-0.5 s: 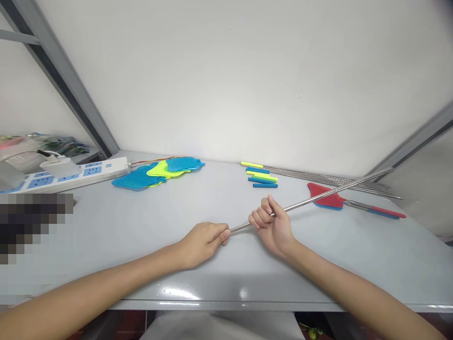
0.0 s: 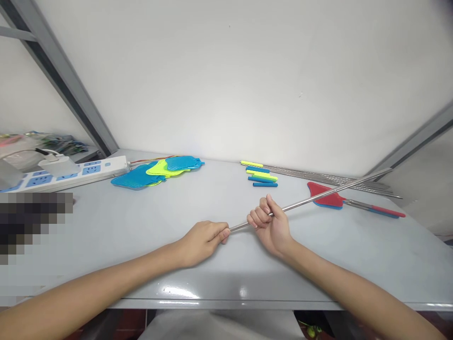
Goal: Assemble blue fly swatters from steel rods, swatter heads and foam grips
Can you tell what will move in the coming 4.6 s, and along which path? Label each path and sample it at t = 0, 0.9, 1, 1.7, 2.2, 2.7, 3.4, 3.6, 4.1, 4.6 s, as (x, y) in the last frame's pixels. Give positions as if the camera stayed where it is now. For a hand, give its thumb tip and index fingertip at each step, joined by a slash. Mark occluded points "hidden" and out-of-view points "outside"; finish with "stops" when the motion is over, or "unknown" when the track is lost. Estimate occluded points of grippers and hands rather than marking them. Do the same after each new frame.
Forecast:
telescopic steel rod: (300, 203) (300, 198) (295, 198) (280, 200) (285, 207) (287, 199) (284, 198) (293, 195) (275, 201) (274, 203)
left hand: (229, 231)/(223, 245) (234, 225)/(227, 240) (234, 225)/(224, 238) (231, 220)/(217, 235) (229, 220)/(218, 238) (229, 221)/(220, 238) (231, 227)/(223, 242) (233, 227)/(224, 238) (230, 222)/(223, 233) (227, 217)/(226, 223)
right hand: (268, 195)/(270, 214) (276, 189)/(276, 204) (281, 185)/(280, 196) (282, 183)/(288, 191) (281, 192)/(286, 204) (280, 184)/(287, 195) (281, 183)/(286, 194) (283, 182)/(286, 196) (291, 181)/(296, 189) (296, 188)/(301, 195)

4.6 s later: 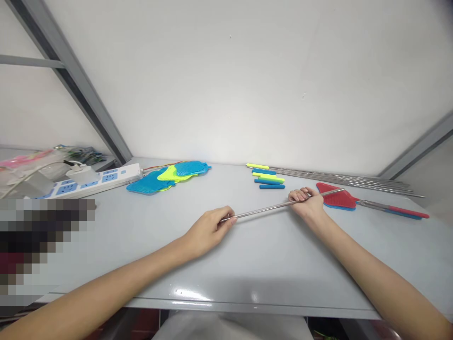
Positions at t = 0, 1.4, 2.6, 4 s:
left hand: (235, 219)/(233, 225) (233, 215)/(223, 229) (229, 216)/(219, 227) (228, 214)/(220, 226)

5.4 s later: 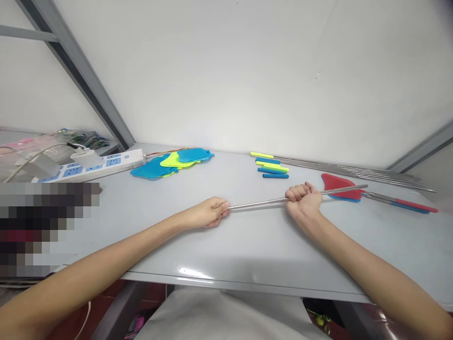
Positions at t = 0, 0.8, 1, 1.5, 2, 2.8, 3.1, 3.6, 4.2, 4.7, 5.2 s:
telescopic steel rod: (285, 200) (288, 195) (280, 206) (287, 210) (284, 213) (280, 213) (282, 212) (276, 210) (273, 203) (275, 205) (281, 207)
left hand: (234, 205)/(224, 217) (230, 205)/(235, 207) (227, 206)/(229, 207) (235, 219)/(230, 223) (237, 219)/(231, 225) (242, 220)/(236, 223) (242, 221)/(236, 225) (241, 217)/(234, 224) (236, 211)/(226, 217) (235, 214)/(226, 222) (235, 216)/(226, 225)
right hand: (304, 185)/(308, 196) (305, 183)/(309, 194) (289, 193)/(295, 203) (292, 195)/(297, 210) (288, 198)/(293, 212) (282, 199)/(288, 213) (283, 199)/(288, 213) (280, 197)/(288, 208) (289, 191)/(295, 199) (289, 189)/(297, 200) (293, 192)/(300, 204)

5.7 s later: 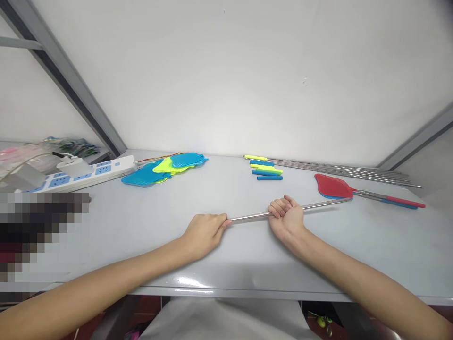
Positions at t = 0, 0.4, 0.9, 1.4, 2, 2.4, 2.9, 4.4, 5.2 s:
telescopic steel rod: (273, 213) (273, 214) (273, 214) (267, 208) (267, 206) (268, 205) (272, 201) (274, 207) (271, 211)
right hand: (284, 197)/(291, 210) (283, 198)/(290, 211) (282, 197)/(289, 210) (278, 191)/(286, 201) (284, 188)/(289, 196) (287, 187)/(292, 195) (295, 183)/(300, 190) (296, 184)/(301, 198) (289, 191)/(294, 204)

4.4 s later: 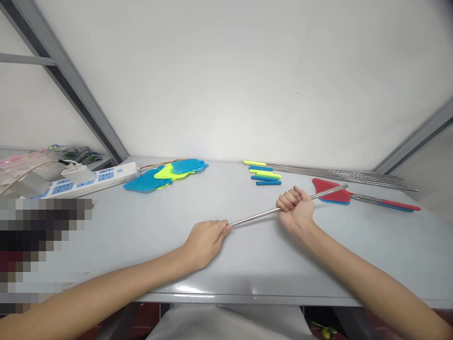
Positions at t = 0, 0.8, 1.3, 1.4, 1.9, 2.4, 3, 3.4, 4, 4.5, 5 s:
telescopic steel rod: (273, 211) (270, 215) (267, 217) (267, 215) (267, 213) (267, 212) (268, 210) (268, 211) (266, 219) stops
left hand: (230, 226)/(222, 240) (230, 226)/(222, 239) (231, 226)/(222, 240) (231, 226)/(222, 239) (236, 229)/(224, 241) (238, 231)/(223, 242) (236, 227)/(223, 241) (235, 228)/(224, 240) (237, 238)/(228, 250) stops
right hand: (294, 189)/(299, 202) (287, 195)/(292, 208) (284, 197)/(290, 209) (283, 197)/(290, 208) (284, 192)/(291, 202) (284, 191)/(292, 199) (287, 189)/(296, 197) (286, 191)/(294, 198) (285, 193)/(292, 203) (286, 193)/(292, 204) (285, 196)/(291, 207)

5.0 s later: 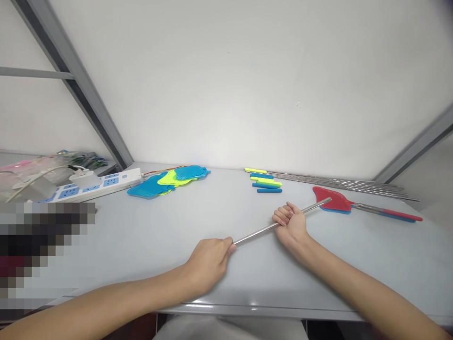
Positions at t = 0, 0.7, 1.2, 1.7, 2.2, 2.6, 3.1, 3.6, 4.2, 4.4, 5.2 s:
left hand: (236, 245)/(226, 259) (236, 245)/(227, 258) (237, 245)/(227, 258) (242, 245)/(242, 255) (244, 246)/(243, 252) (243, 246)/(239, 254) (243, 246)/(236, 257) (238, 241)/(235, 252) (240, 247)/(233, 258) stops
right hand: (287, 203)/(293, 215) (282, 209)/(288, 221) (282, 209)/(288, 221) (282, 206)/(290, 217) (286, 202)/(294, 210) (289, 200)/(297, 207) (288, 199)/(297, 206) (288, 200)/(296, 208) (290, 201)/(296, 212) (291, 202)/(296, 215) (283, 211)/(287, 223)

